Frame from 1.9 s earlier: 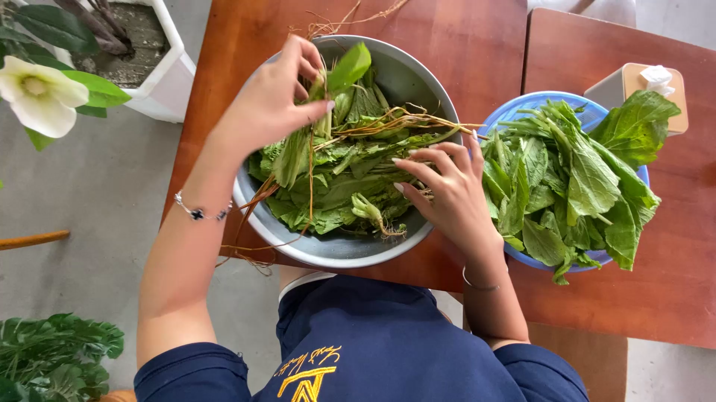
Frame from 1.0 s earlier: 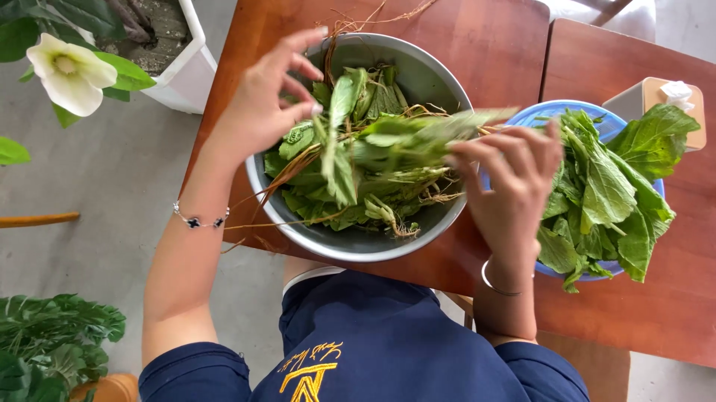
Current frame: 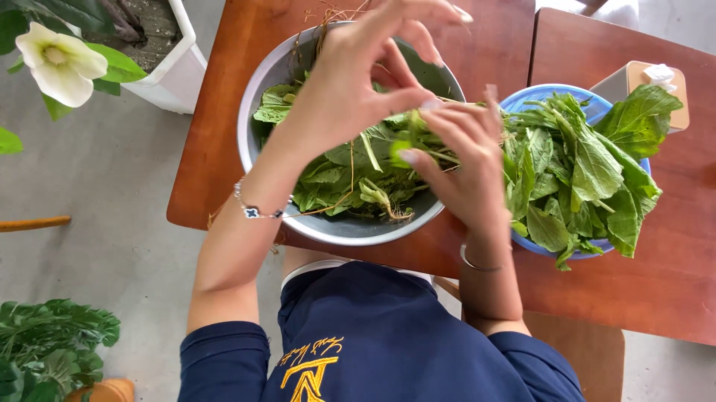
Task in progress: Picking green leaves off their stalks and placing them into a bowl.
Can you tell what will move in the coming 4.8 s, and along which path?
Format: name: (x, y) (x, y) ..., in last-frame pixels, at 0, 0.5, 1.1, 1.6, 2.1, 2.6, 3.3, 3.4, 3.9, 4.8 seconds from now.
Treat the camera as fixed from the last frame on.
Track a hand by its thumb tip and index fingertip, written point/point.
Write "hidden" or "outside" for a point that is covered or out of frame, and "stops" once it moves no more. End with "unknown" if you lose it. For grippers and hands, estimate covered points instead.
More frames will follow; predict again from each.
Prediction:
large bunch of leafy greens: (431, 132) (402, 149) stops
small leafy sprig: (405, 151) (457, 146) (454, 132) (453, 132) (638, 201) hidden hidden hidden hidden hidden
long-stemmed green leaves: hidden hidden hidden hidden hidden (324, 129) (381, 118) (389, 126) (523, 166) hidden
left hand: (434, 104)/(445, 20) (369, 136)/(371, 137) (472, 107)/(471, 81) (458, 112)/(462, 80) (311, 147)/(304, 119) (301, 140)/(314, 123) (381, 105)/(385, 88) (386, 117)/(394, 100) (343, 113)/(351, 89) (392, 224)/(404, 203)
right hand: (406, 151)/(424, 108) (454, 144)/(456, 130) (458, 133)/(460, 122) (454, 125)/(454, 117) (641, 165)/(655, 151) (428, 168)/(432, 160) (395, 154)/(403, 121) (410, 144)/(409, 122) (570, 195)/(584, 178) (480, 194)/(486, 162)

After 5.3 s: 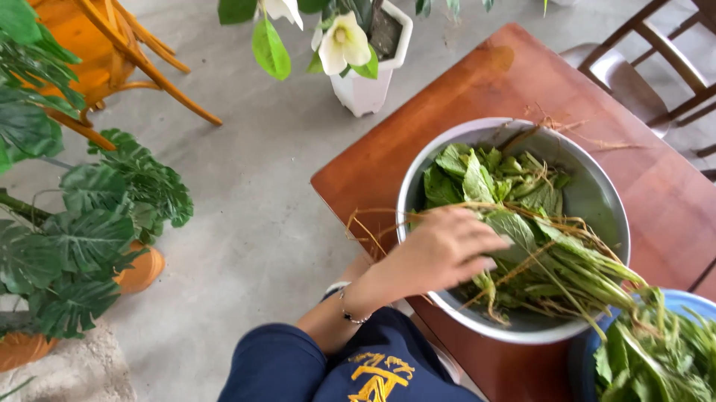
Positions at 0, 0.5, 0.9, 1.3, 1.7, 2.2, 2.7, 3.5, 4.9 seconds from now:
brown straw tie: (475, 207) (452, 234) (516, 269) (505, 277) (515, 296) (539, 280) (515, 282) stops
large bunch of leafy greens: (565, 259) (565, 259) (565, 259) (565, 259) (565, 259) (565, 259) (565, 259) (565, 259) (561, 213)
left hand: (493, 275)/(508, 248) (437, 251)/(433, 234) (506, 327)/(500, 279) (491, 341)/(487, 291) (468, 252)/(488, 213) (501, 201)/(500, 195) (455, 191)/(476, 187) (525, 276)/(531, 269) (644, 200)/(650, 192)

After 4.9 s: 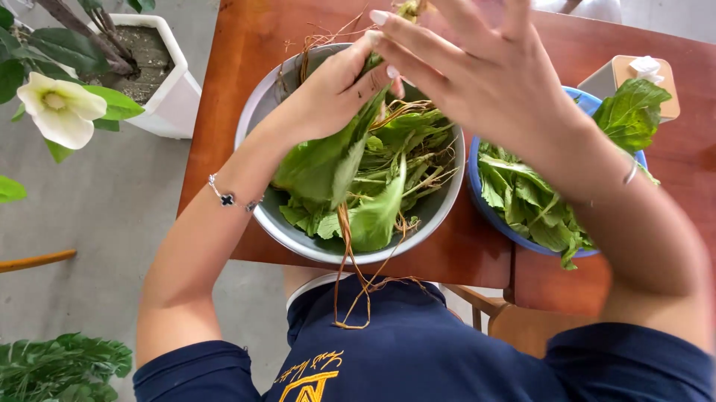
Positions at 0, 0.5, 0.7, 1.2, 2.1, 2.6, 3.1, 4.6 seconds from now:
large bunch of leafy greens: (347, 128) (330, 150) (317, 113) (357, 108) (391, 114) (414, 137) (442, 138) (543, 179)
left hand: (394, 66)/(402, 51) (392, 118)/(379, 109) (381, 115)/(373, 109) (340, 22)/(347, 21) (386, 81)/(375, 65) (350, 84)/(379, 61) (395, 78)/(398, 77) (329, 118)/(330, 73)
right hand: (424, 71)/(389, 41) (417, 106)/(407, 88) (413, 127)/(420, 108) (385, 120)/(369, 77) (394, 131)/(392, 98) (431, 135)/(413, 133) (453, 135)/(438, 127) (525, 84)/(526, 74)

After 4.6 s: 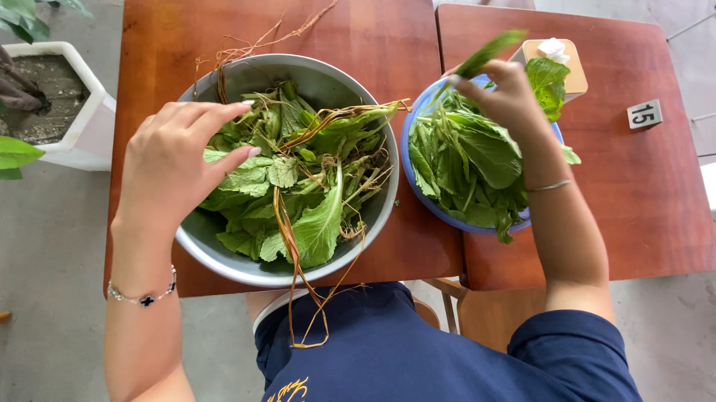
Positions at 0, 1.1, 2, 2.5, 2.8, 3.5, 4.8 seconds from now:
leafy green stalk: (347, 132) (342, 124) (284, 115) (326, 133) (318, 132) (360, 143) (386, 129)
left hand: (254, 152)/(245, 107) (276, 145)/(265, 137) (269, 146)/(236, 37) (325, 137)/(333, 132) (316, 139)/(318, 135) (338, 127)/(354, 122) (373, 154)/(362, 147)
right hand: (448, 88)/(448, 78) (391, 127)/(385, 107) (365, 108)/(325, 93) (350, 103)/(319, 94) (346, 112)/(331, 101) (341, 174)/(341, 131) (395, 172)/(396, 115)

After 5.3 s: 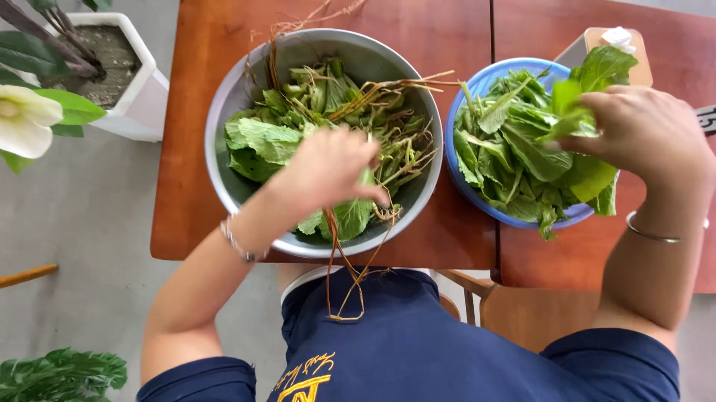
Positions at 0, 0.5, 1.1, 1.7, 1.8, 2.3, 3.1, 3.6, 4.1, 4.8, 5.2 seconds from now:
stalk with pale green leaf: (352, 212) (328, 182) (326, 139) (342, 133) (338, 160) (328, 147) (520, 162) stops
rooted stalk with green leaves: hidden hidden hidden hidden hidden hidden hidden hidden (380, 156) (378, 154) (375, 102)
left hand: (389, 197)/(363, 150) (329, 184)/(315, 176) (326, 147)/(335, 144) (374, 125)/(385, 109) (369, 114)/(375, 114) (321, 75)/(349, 93) (403, 124)/(405, 74) (368, 166)/(378, 123) (352, 133)/(343, 117) (329, 137)/(332, 99) (405, 87)/(421, 53)
right hand: (547, 143)/(574, 101) (403, 156)/(403, 135) (382, 142)/(383, 119) (378, 107)/(397, 95) (388, 98)/(405, 92) (419, 41)/(407, 52) (553, 146)/(579, 95) (521, 189)/(555, 108) (419, 145)/(411, 133) (422, 146)/(422, 137) (453, 64)/(441, 43)

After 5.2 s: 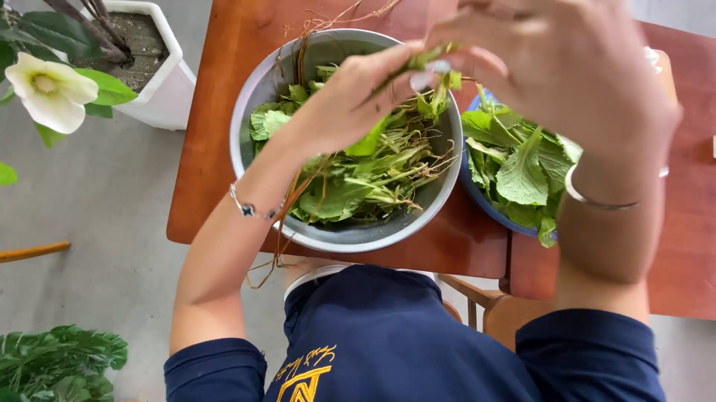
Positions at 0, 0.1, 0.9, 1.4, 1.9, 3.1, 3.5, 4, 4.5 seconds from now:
rooted stalk with green leaves: (392, 95) (399, 80) (321, 131) (310, 76) (309, 59) (530, 136) stops
left hand: (422, 82)/(440, 50) (427, 72)/(447, 35) (349, 131)/(355, 102) (336, 120)/(329, 127) (343, 100)/(340, 103) (445, 116)/(447, 76) (353, 214)/(371, 166) (348, 191)/(355, 173) (338, 171)/(337, 155)
right hand: (471, 61)/(461, 40) (483, 40)/(491, 16) (381, 100)/(379, 89) (381, 144)/(372, 143) (393, 160)/(381, 154) (531, 158)/(548, 139) (434, 187)/(442, 161) (422, 176)/(431, 166) (395, 208)/(404, 186)

